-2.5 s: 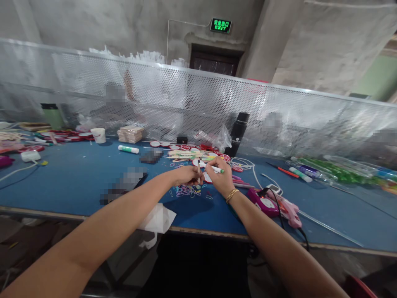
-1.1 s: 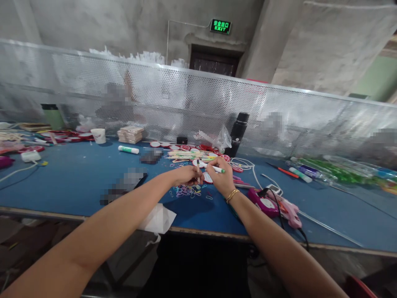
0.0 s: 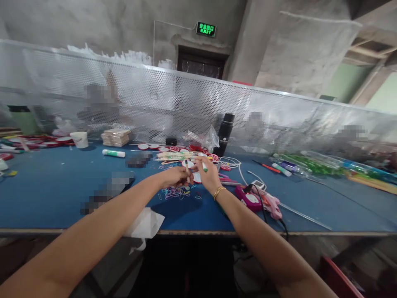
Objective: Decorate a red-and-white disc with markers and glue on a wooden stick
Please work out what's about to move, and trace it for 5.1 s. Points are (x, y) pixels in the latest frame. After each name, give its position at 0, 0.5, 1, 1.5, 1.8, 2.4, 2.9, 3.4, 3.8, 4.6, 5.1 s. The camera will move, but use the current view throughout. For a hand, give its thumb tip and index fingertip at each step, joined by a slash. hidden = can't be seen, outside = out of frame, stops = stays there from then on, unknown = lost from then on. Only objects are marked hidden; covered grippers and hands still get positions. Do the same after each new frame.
white marker with green end: (203, 166) (202, 166) (202, 166) (203, 165) (211, 163) (204, 170) stops
right hand: (196, 163)/(195, 162) (190, 168)/(195, 163) (189, 169)/(195, 163) (195, 162)/(195, 161) (206, 156)/(198, 156) (196, 165)/(199, 169) stops

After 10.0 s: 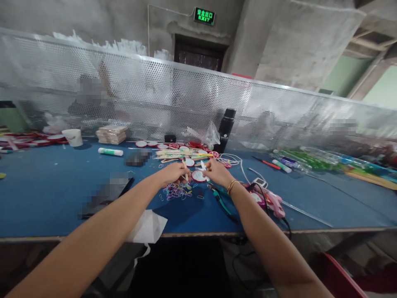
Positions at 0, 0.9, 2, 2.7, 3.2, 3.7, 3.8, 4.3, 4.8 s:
white marker with green end: (203, 166) (199, 166) (200, 167) (203, 165) (200, 166) (195, 177) (195, 178) (201, 163) (197, 163)
wooden stick: (185, 168) (179, 164) (177, 160) (180, 165) (183, 165) (175, 161) (176, 161) (187, 168) (182, 165)
left hand: (194, 171)/(190, 176) (184, 167)/(185, 169) (183, 163)/(179, 164) (190, 174)/(184, 174) (197, 175)/(190, 174) (183, 162)/(183, 165) (182, 162)/(183, 165) (194, 163)/(185, 174) (187, 159)/(183, 168)
right hand: (205, 173)/(206, 168) (199, 173)/(200, 175) (194, 177)/(196, 178) (200, 176)/(201, 175) (196, 175)/(197, 175) (198, 187)/(197, 188) (198, 187)/(198, 189) (190, 171)/(193, 171) (191, 170)/(194, 169)

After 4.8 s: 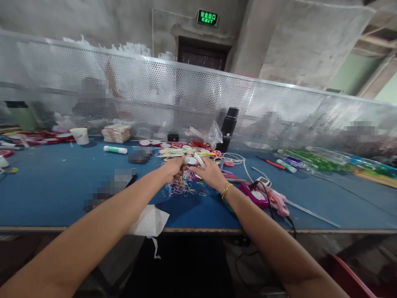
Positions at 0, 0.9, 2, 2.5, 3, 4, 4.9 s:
white marker with green end: (199, 160) (200, 162) (211, 169) (211, 169) (211, 169) (211, 169) hidden
wooden stick: (184, 161) (179, 155) (179, 154) (181, 152) (184, 157) hidden (192, 161)
pink marker: hidden hidden (223, 175) (216, 174) (203, 164) (229, 150) (210, 164)
left hand: (189, 156)/(185, 164) (188, 155)/(184, 158) (183, 155)/(185, 156) (184, 157)/(186, 158) (194, 159)/(189, 164) unknown
right hand: (192, 166)/(196, 166) (198, 163)/(195, 161) (225, 172)/(223, 171) (223, 175)/(222, 173) (201, 165)/(199, 164) (233, 140)/(227, 149) (203, 160)/(205, 163)

